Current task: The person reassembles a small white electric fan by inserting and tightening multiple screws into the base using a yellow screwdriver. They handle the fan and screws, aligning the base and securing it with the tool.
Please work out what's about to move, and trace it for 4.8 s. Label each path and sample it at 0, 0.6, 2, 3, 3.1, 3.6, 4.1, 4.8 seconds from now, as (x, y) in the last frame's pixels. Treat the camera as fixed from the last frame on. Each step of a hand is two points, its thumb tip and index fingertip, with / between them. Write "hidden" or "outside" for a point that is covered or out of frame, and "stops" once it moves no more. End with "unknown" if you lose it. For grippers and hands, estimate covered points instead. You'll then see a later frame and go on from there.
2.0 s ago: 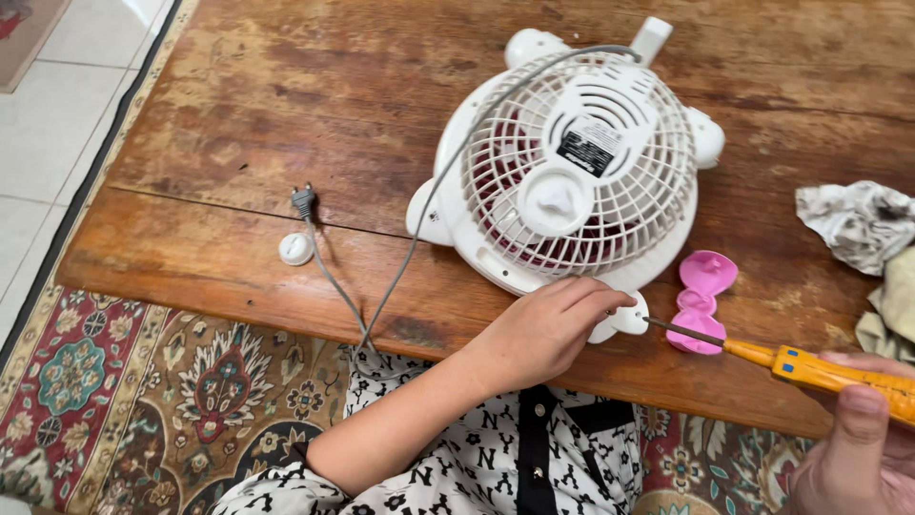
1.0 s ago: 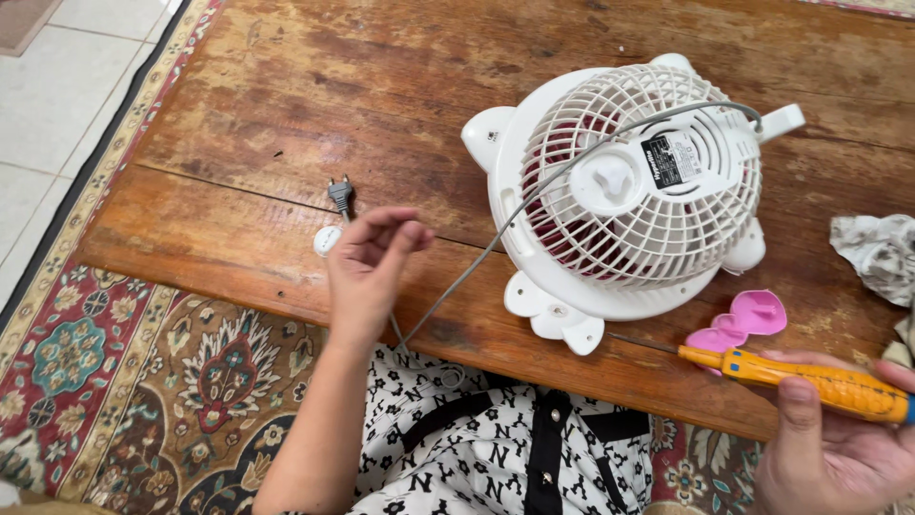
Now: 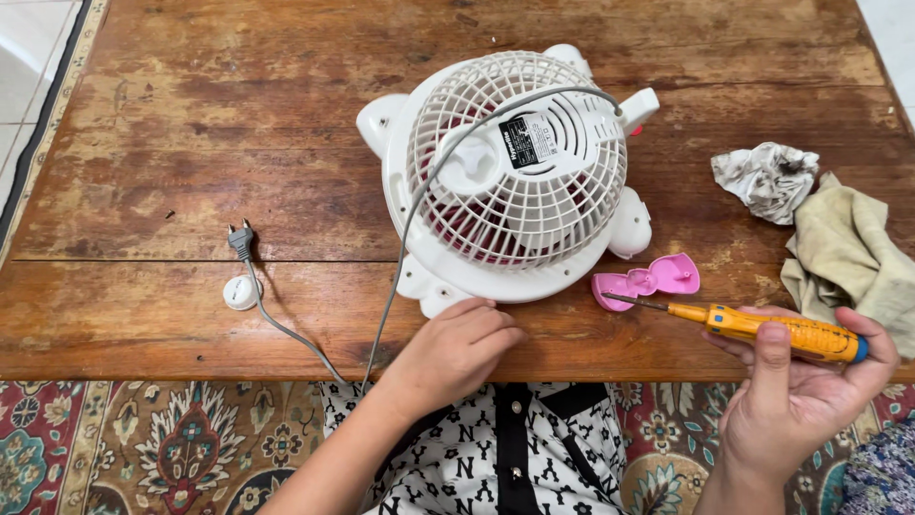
yellow screwdriver: (751, 326) (741, 307) (708, 325) (626, 305) (622, 304) (607, 299) (603, 304) (605, 309)
small dark screw: hidden (407, 295) hidden hidden hidden hidden hidden (436, 293)
left hand: (500, 348)/(515, 336) (424, 297)/(422, 287) (468, 328)/(477, 309) (407, 278)/(406, 263) (405, 277)/(402, 262) (435, 313)/(431, 297) (430, 304)/(431, 287) (423, 315)/(430, 292)
right hand: (769, 330)/(836, 326) (771, 312)/(828, 301) (718, 323)/(780, 319) (642, 293)/(668, 291) (636, 290)/(665, 286) (620, 285)/(658, 274) (617, 289)/(666, 273) (612, 297)/(673, 276)

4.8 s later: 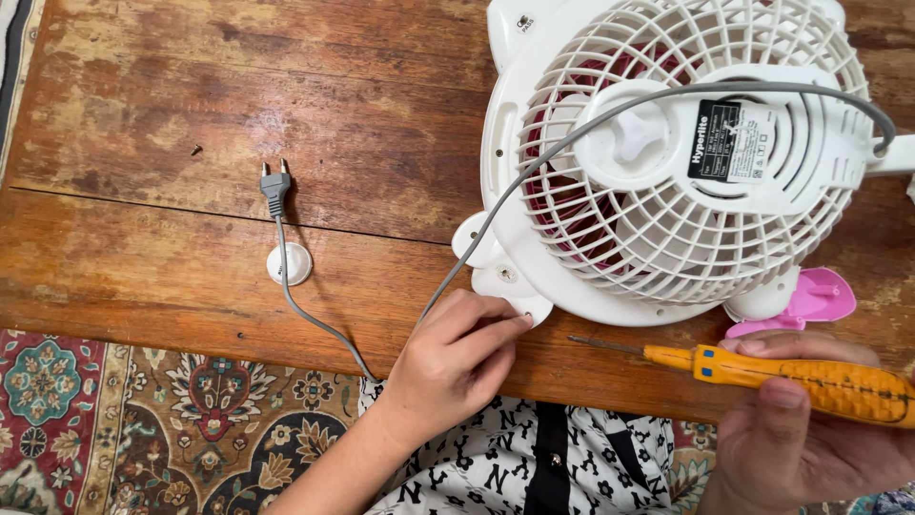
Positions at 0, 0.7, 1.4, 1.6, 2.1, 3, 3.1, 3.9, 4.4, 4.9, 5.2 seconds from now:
yellow screwdriver: (758, 373) (692, 361) (638, 374) (649, 371) (685, 376) (729, 371) (720, 371) (680, 369) (675, 372) (657, 376) (655, 378)
left hand: (507, 340)/(523, 319) (518, 338)/(516, 316) (522, 338)/(526, 318) (519, 338)/(525, 315) (523, 350)/(539, 321) (522, 326)/(518, 287) (522, 326)/(520, 284) (512, 343)/(558, 280) (518, 342)/(552, 294) (526, 335)/(540, 293) (520, 337)/(533, 293)
right hand: (779, 367)/(890, 362) (677, 354)/(789, 360) (612, 388)/(683, 355) (623, 379)/(709, 351) (660, 378)/(777, 353) (713, 368)/(849, 379) (702, 367)/(834, 377) (646, 366)/(783, 373) (636, 380)/(757, 367) (615, 384)/(727, 372) (613, 385)/(727, 378)

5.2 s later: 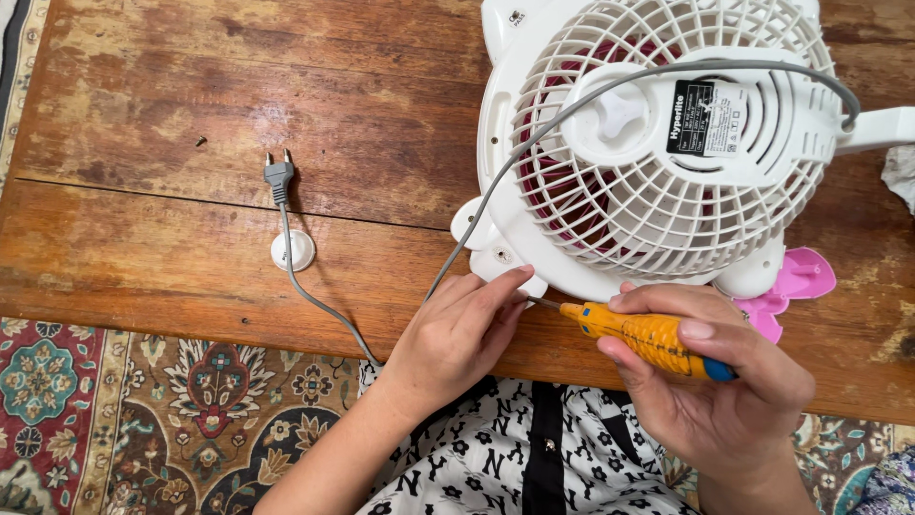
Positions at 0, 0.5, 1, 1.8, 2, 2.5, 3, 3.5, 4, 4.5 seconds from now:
yellow screwdriver: (640, 333) (632, 340) (626, 329) (623, 327) (598, 333) (563, 343) (577, 328) (572, 302) (537, 321) (538, 332)
left hand: (514, 312)/(527, 265) (519, 313)/(535, 256) (517, 313)/(514, 255) (517, 311)/(506, 254) (524, 316)/(509, 258) (528, 323)/(507, 261) (537, 334)/(511, 259) (536, 327)/(507, 233) (517, 325)/(513, 212) (527, 337)/(536, 201)
right hand: (603, 346)/(705, 324) (598, 352)/(692, 331) (598, 343)/(675, 308) (596, 342)/(675, 306) (570, 348)/(620, 302) (553, 390)/(603, 316) (566, 389)/(652, 333) (565, 368)/(665, 320) (557, 397)/(641, 333) (569, 406)/(663, 352)

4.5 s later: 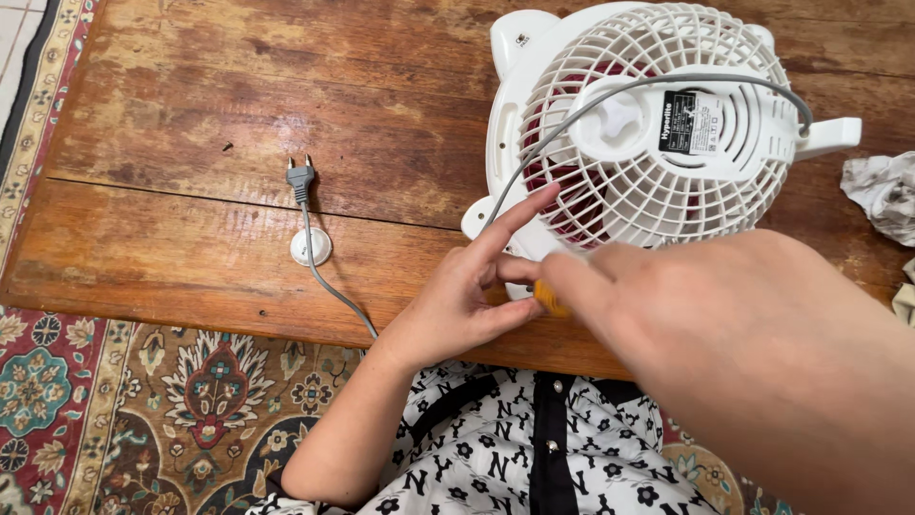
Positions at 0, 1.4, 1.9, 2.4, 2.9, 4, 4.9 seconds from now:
yellow screwdriver: (548, 295) (565, 288) (564, 285) (573, 292) (549, 300) (562, 279) (549, 290)
left hand: (535, 308)/(541, 191) (544, 309)/(564, 195) (541, 304)/(556, 195) (535, 308)/(553, 202) (534, 313)/(554, 202) (512, 322)/(519, 264) (521, 301)/(523, 280)
right hand: (578, 352)/(652, 306) (603, 329)/(614, 269) (569, 338)/(645, 273) (565, 345)/(652, 298) (593, 364)/(574, 264) (556, 326)/(620, 273) (575, 330)/(636, 282)

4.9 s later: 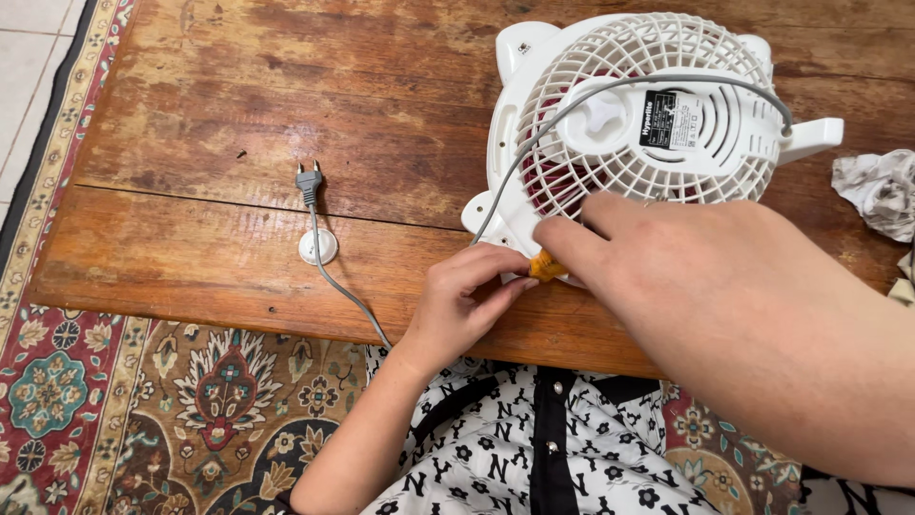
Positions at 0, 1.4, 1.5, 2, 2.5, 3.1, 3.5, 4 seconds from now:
yellow screwdriver: (546, 266) (545, 267) (546, 268) (549, 270) (568, 278) (538, 260) (580, 258) (698, 250)
left hand: (522, 286)/(523, 266) (522, 288)/(532, 218) (520, 286)/(532, 217) (527, 285)/(539, 215) (530, 289)/(542, 213) (521, 284)/(526, 203) (502, 280)/(514, 228) (529, 294)/(462, 178)
right hand: (571, 303)/(629, 257) (552, 330)/(557, 225) (574, 319)/(577, 239) (555, 287)/(622, 252) (545, 307)/(581, 236) (567, 289)/(542, 243) (595, 295)/(585, 244) (708, 267)/(732, 212)

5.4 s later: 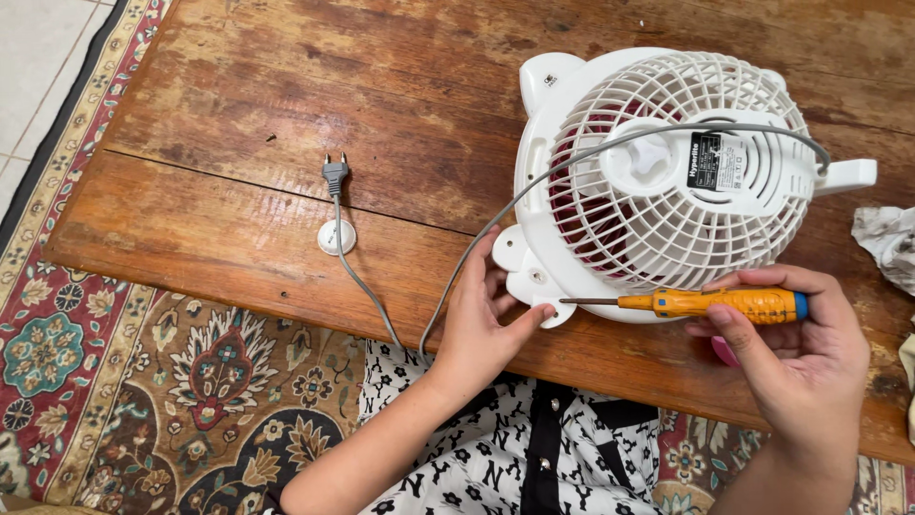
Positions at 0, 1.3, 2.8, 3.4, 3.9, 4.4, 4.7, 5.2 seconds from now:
yellow screwdriver: (698, 305) (727, 321) (713, 326) (670, 328) (704, 328) (702, 337) (708, 327) (693, 322)
small dark screw: (270, 137) hidden (556, 294) (558, 298) (542, 286) (548, 288) (551, 280) (567, 277)
left hand: (552, 309)/(501, 227) (271, 142)/(268, 137) (541, 306)/(549, 282) (539, 306)/(547, 285) (519, 291)/(526, 277) (528, 298)/(531, 284) (531, 293)/(537, 279) (549, 294)/(551, 278)
right hand: (724, 312)/(753, 281) (762, 321)/(790, 297) (752, 328)/(783, 306) (694, 344)/(735, 317) (734, 349)/(778, 345) (724, 352)/(786, 342) (735, 341)/(790, 339) (687, 344)/(762, 315)

